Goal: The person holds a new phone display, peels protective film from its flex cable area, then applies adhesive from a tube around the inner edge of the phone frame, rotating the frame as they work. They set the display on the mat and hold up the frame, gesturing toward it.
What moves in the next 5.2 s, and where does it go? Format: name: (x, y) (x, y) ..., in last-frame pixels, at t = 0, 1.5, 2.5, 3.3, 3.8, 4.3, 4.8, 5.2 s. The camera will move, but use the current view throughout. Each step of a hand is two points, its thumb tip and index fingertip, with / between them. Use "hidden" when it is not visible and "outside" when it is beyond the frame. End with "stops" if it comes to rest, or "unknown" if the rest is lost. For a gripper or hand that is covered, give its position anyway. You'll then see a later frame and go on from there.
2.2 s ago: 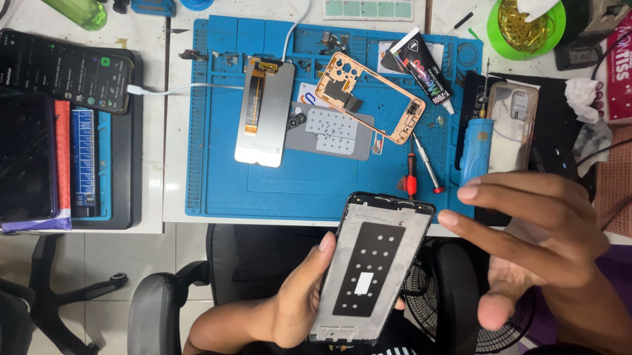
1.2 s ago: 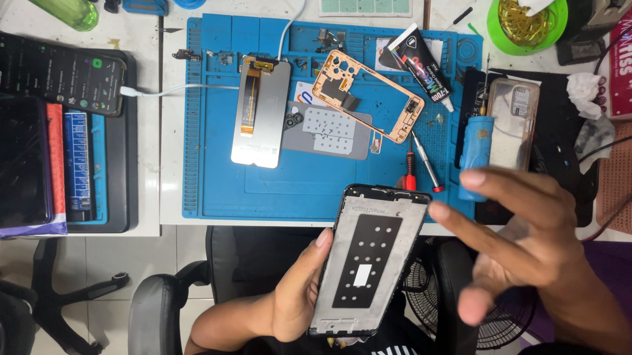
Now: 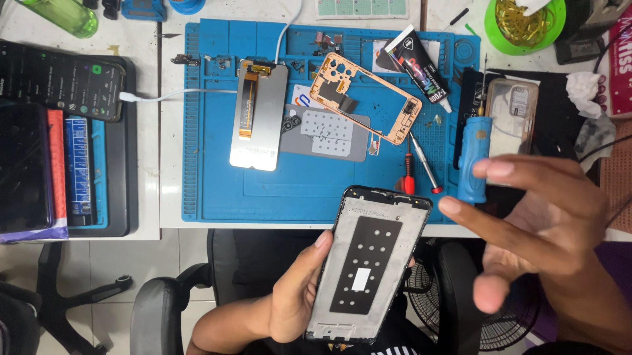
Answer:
black phone frame with silver inner plate: (366, 263) (360, 248) (361, 238) (361, 233) (362, 228) (362, 228) (359, 226) (357, 218)
left hand: (325, 231)/(394, 239) (317, 220)/(382, 224) (318, 209)/(378, 212) (317, 205)/(378, 208) (316, 199)/(377, 199) (315, 203)/(376, 200) (310, 199)/(375, 194) (309, 187)/(375, 180)
right hand: (481, 326)/(446, 207) (476, 336)/(422, 221) (450, 309)/(411, 208) outside/(397, 263) outside/(400, 261) (435, 333)/(458, 244) (438, 337)/(459, 254) (427, 322)/(445, 243)

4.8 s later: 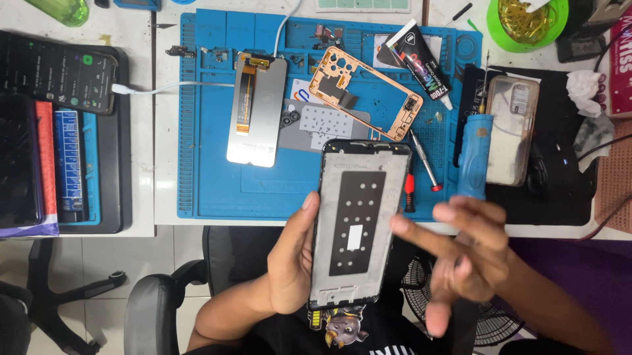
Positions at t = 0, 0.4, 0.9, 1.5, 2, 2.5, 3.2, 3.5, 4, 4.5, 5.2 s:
black phone frame with silver inner plate: (357, 223) (356, 215) (354, 200) (354, 193) (353, 190) (349, 187) (352, 187) (351, 185) stops
left hand: (308, 196)/(374, 191) (307, 184)/(374, 177) (303, 169)/(373, 163) (304, 165)/(375, 160) (303, 164)/(375, 159) (297, 160)/(372, 155) (302, 159)/(369, 149) (304, 157)/(376, 153) stops
right hand: (436, 334)/(460, 252) (426, 320)/(446, 241) (437, 328)/(448, 235) (440, 332)/(454, 242) (433, 339)/(453, 255) (433, 345)/(441, 264) (428, 308)/(460, 223) (441, 342)/(450, 253) (436, 343)/(445, 268) (433, 348)/(446, 282) (425, 343)/(433, 278)

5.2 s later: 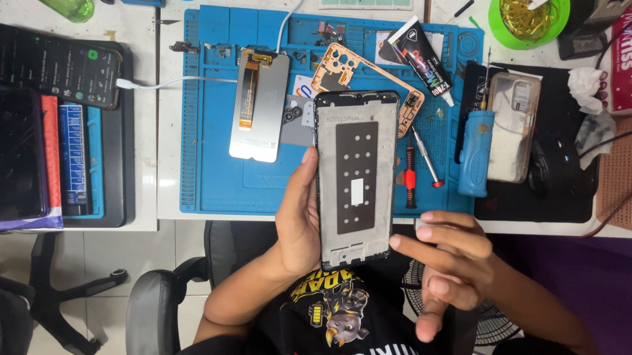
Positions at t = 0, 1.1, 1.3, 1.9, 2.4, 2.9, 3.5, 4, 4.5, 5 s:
black phone frame with silver inner plate: (357, 178) (356, 178) (355, 177) (324, 167) (300, 174) (309, 182) (307, 173) (303, 171) stops
left hand: (308, 155)/(380, 151) (309, 153)/(375, 144) (305, 149)/(375, 142) (264, 157)/(343, 127) (232, 197)/(312, 133) (240, 218)/(317, 144) (236, 205)/(300, 125) (233, 201)/(293, 119) (224, 198)/(288, 116) (227, 194)/(289, 114)
right hand: (426, 338)/(434, 272) (441, 349)/(449, 280) (430, 333)/(447, 261) (413, 324)/(450, 271) (405, 317)/(459, 261) (366, 291)/(432, 234) (392, 302)/(453, 246) (380, 306)/(423, 252) (398, 296)/(444, 237) (419, 294)/(467, 234)

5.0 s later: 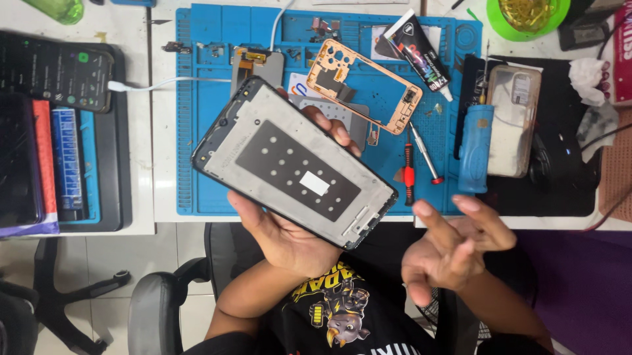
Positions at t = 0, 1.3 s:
right hand: (420, 291)/(467, 231) (389, 327)/(410, 260)

